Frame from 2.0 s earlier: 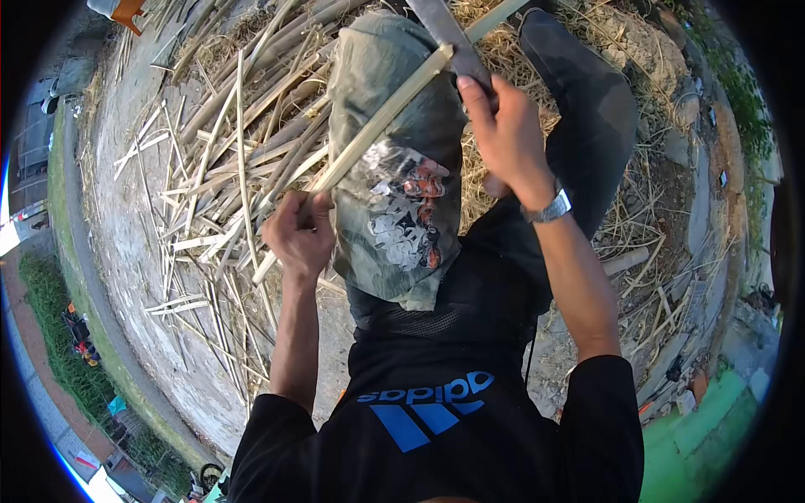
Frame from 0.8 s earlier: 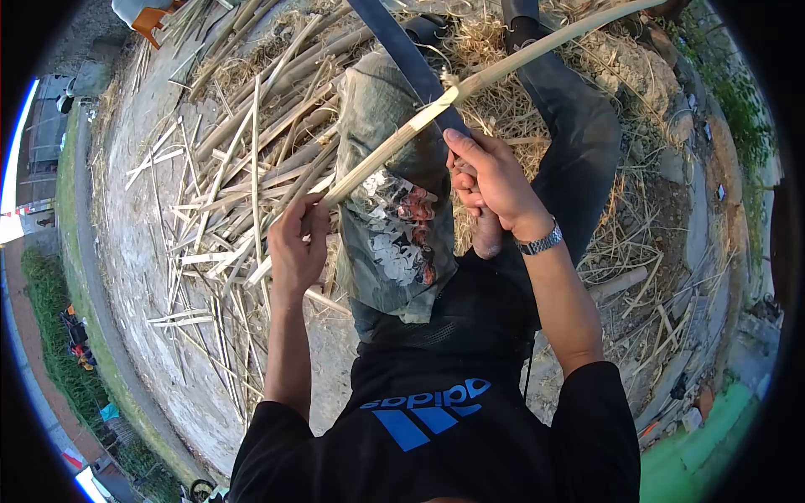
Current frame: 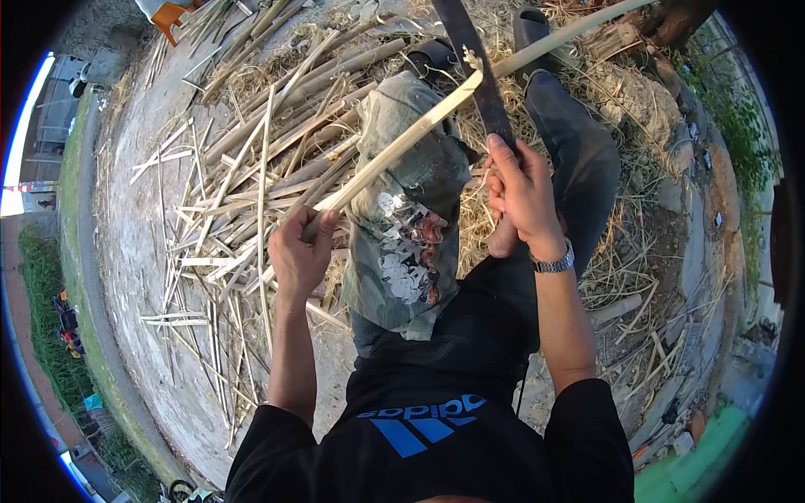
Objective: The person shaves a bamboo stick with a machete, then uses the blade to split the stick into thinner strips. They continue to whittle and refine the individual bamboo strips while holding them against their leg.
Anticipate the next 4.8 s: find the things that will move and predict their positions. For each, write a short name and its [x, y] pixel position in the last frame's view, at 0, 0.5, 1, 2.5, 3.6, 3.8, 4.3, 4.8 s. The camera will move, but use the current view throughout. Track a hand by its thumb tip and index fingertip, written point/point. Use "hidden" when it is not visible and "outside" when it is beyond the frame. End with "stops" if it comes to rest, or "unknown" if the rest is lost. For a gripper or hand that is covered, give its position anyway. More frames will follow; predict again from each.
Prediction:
machete: [488, 101] [428, 84] [414, 94] [526, 94] [371, 196] [429, 107] [370, 134] [407, 81]
long bamboo strip: [428, 122] [410, 110] [414, 119] [325, 200] [386, 208] [377, 200] [389, 189] [387, 190]
left hand: [331, 207]/[320, 224] [328, 193]/[315, 210] [362, 183]/[346, 203] [270, 211]/[265, 197] [354, 255]/[354, 267] [354, 244]/[354, 257] [362, 237]/[363, 253] [352, 254]/[352, 272]
right hand: [493, 135]/[492, 163] [449, 118]/[465, 134] [429, 138]/[444, 157] [530, 145]/[537, 137] [438, 236]/[476, 222] [455, 160]/[488, 156] [424, 173]/[465, 167] [447, 119]/[492, 127]

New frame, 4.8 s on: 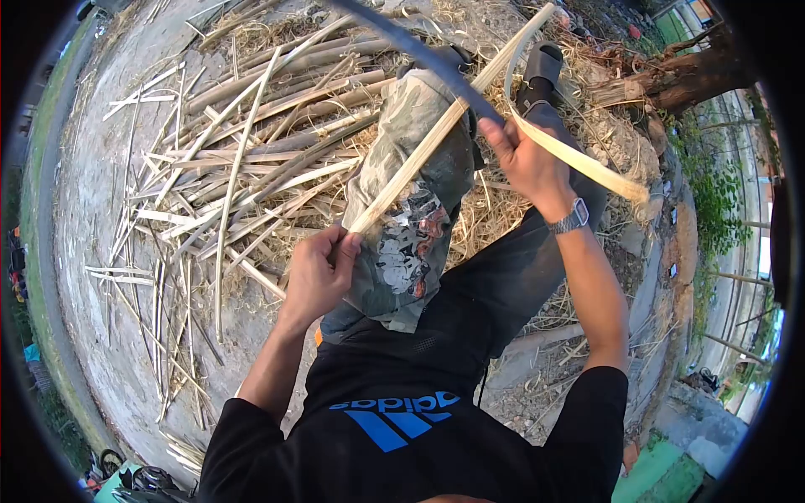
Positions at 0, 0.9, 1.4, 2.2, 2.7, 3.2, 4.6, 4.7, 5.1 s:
machete: [450, 78] [468, 80] [516, 67] [585, 74] [348, 213] [352, 223] [531, 97] [549, 91] [394, 152]
long bamboo strip: [402, 176] [383, 157] [384, 192] [349, 163] [407, 174] [402, 180] [384, 193] stops
left hand: [353, 233]/[346, 252] [333, 216]/[329, 232] [346, 230]/[338, 237] [265, 245]/[268, 263] [353, 219]/[350, 250] [349, 223]/[347, 256] [280, 276]/[270, 291] [273, 275]/[265, 291] [271, 260]/[266, 261]
right hand: [481, 124]/[512, 143] [495, 132]/[514, 164] [522, 105]/[531, 141] [586, 90]/[575, 126] [403, 247]/[438, 245] [409, 248]/[447, 244] [530, 124]/[539, 154] [543, 118]/[547, 151] [447, 204]/[474, 212]

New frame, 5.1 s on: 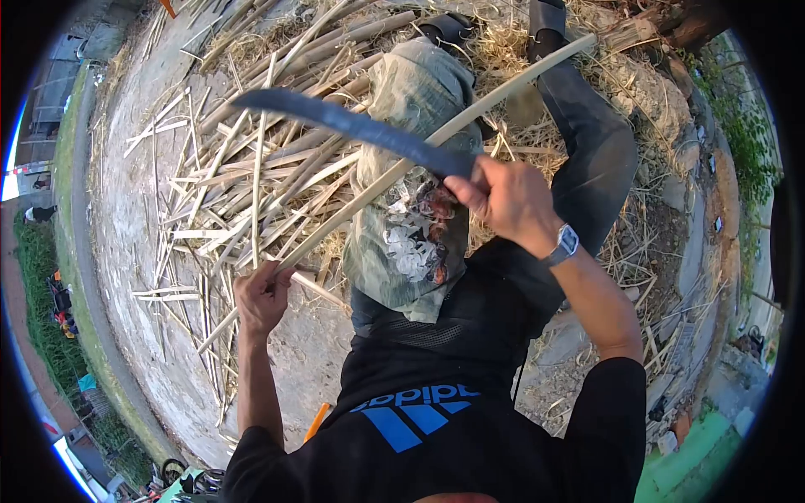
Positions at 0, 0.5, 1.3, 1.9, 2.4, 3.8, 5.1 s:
machete: [384, 136] [595, 28] [177, 174] [223, 166] [384, 129] [385, 151] [444, 91]
long bamboo strip: [390, 177] [346, 114] [167, 213] [215, 200] [430, 111] [420, 124] [438, 116]
left hand: [287, 263]/[283, 264] [278, 254]/[289, 265] [95, 301]/[97, 247] [140, 276]/[145, 232] [208, 203]/[190, 192] [232, 215]/[224, 211] [335, 220]/[337, 234]
right hand: [448, 181]/[485, 185] [586, 46]/[589, 85] [292, 192]/[292, 144] [337, 153]/[331, 122] [471, 120]/[478, 116] [466, 123]/[471, 124] [477, 144]/[511, 167]

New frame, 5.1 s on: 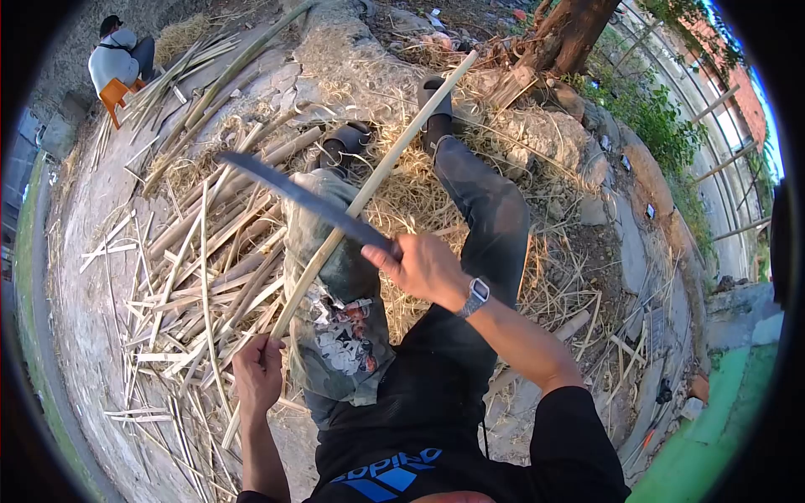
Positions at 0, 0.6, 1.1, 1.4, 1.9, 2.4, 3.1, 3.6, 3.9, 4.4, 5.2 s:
machete: [333, 216] [292, 293] [286, 290] [284, 294] [310, 237] [312, 230] [274, 286] [281, 297] [279, 272] [282, 321] [313, 196]
long bamboo strip: [337, 235] [319, 282] [319, 281] [318, 278] [321, 278] [324, 277] [318, 272] [322, 276] [316, 276] [313, 286] [313, 273]
left hand: [273, 335]/[278, 346] [286, 339]/[291, 348] [293, 335]/[296, 342] [281, 336]/[278, 331] [296, 333]/[293, 330] [292, 344]/[287, 341] [293, 336]/[302, 352] [305, 331]/[313, 348] [303, 320]/[314, 338] [304, 317]/[316, 333] [285, 357]/[295, 373]
right hand: [366, 254]/[402, 262] [347, 317]/[384, 306] [341, 318]/[380, 308] [342, 325]/[377, 311] [342, 284]/[375, 283] [362, 263]/[394, 259] [327, 314]/[368, 307] [337, 307]/[378, 296] [334, 305]/[373, 296] [335, 332]/[373, 314] [352, 227]/[391, 234]

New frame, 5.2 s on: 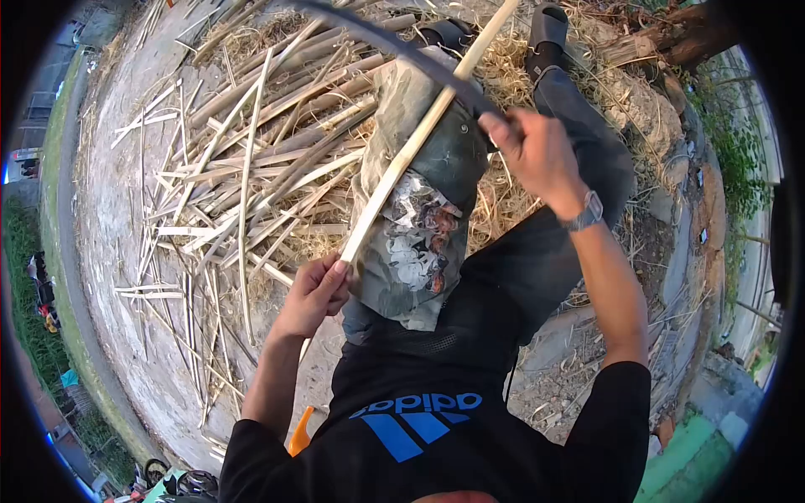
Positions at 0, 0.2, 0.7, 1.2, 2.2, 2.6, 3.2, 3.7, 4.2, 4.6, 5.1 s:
machete: [434, 69] [413, 71] [622, 23] [362, 202] [392, 130] [644, 41] [366, 170] [625, 52] [595, 42] [515, 136] [533, 177]
long bamboo strip: [402, 161] [413, 150] [383, 147] [385, 152] [386, 160] [372, 146] [376, 141] [269, 114] [346, 118] [363, 131] [368, 134]
left hand: [341, 256]/[348, 276] [321, 275]/[321, 297] [258, 318]/[260, 334] [272, 297]/[275, 315] [270, 299]/[271, 314] [249, 314]/[253, 328] [236, 293]/[231, 314] [207, 285]/[213, 309] [231, 275]/[234, 295] [242, 278]/[247, 294] [247, 272]/[250, 286]
right hand: [481, 120]/[512, 143] [472, 130]/[509, 150] [627, 37]/[632, 80] [422, 230]/[467, 220] [471, 146]/[508, 150] [644, 55]/[635, 93] [433, 211]/[480, 202] [637, 62]/[611, 88] [613, 61]/[592, 86] [523, 131]/[523, 143] [536, 207]/[529, 219]

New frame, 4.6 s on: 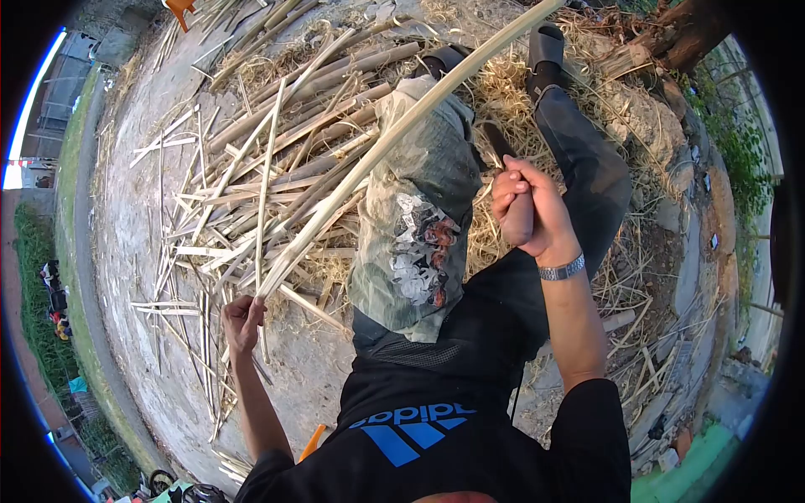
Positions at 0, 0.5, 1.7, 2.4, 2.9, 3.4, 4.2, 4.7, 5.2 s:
machete: [506, 157] [518, 194] [555, 124] [538, 113] [527, 101] [543, 94] [471, 115] [544, 86] [497, 97]
long bamboo strip: [371, 158] [375, 161] [376, 164] [396, 178] [402, 177] [403, 178] [407, 177] [402, 172] [399, 164]
left hand: [259, 294]/[262, 310] [263, 289]/[266, 302] [323, 229]/[315, 239] [336, 218]/[326, 220] [337, 216]/[328, 219] [355, 211]/[344, 215] [394, 190]/[379, 203] [325, 241]/[307, 246] [284, 239]/[270, 260]
right hand: [513, 152]/[513, 164] [522, 222]/[517, 233] [535, 171]/[526, 178] [560, 149]/[560, 167] [533, 131]/[545, 155] [537, 119]/[537, 157] [474, 156]/[486, 179] [547, 113]/[549, 142] [509, 126]/[522, 153]

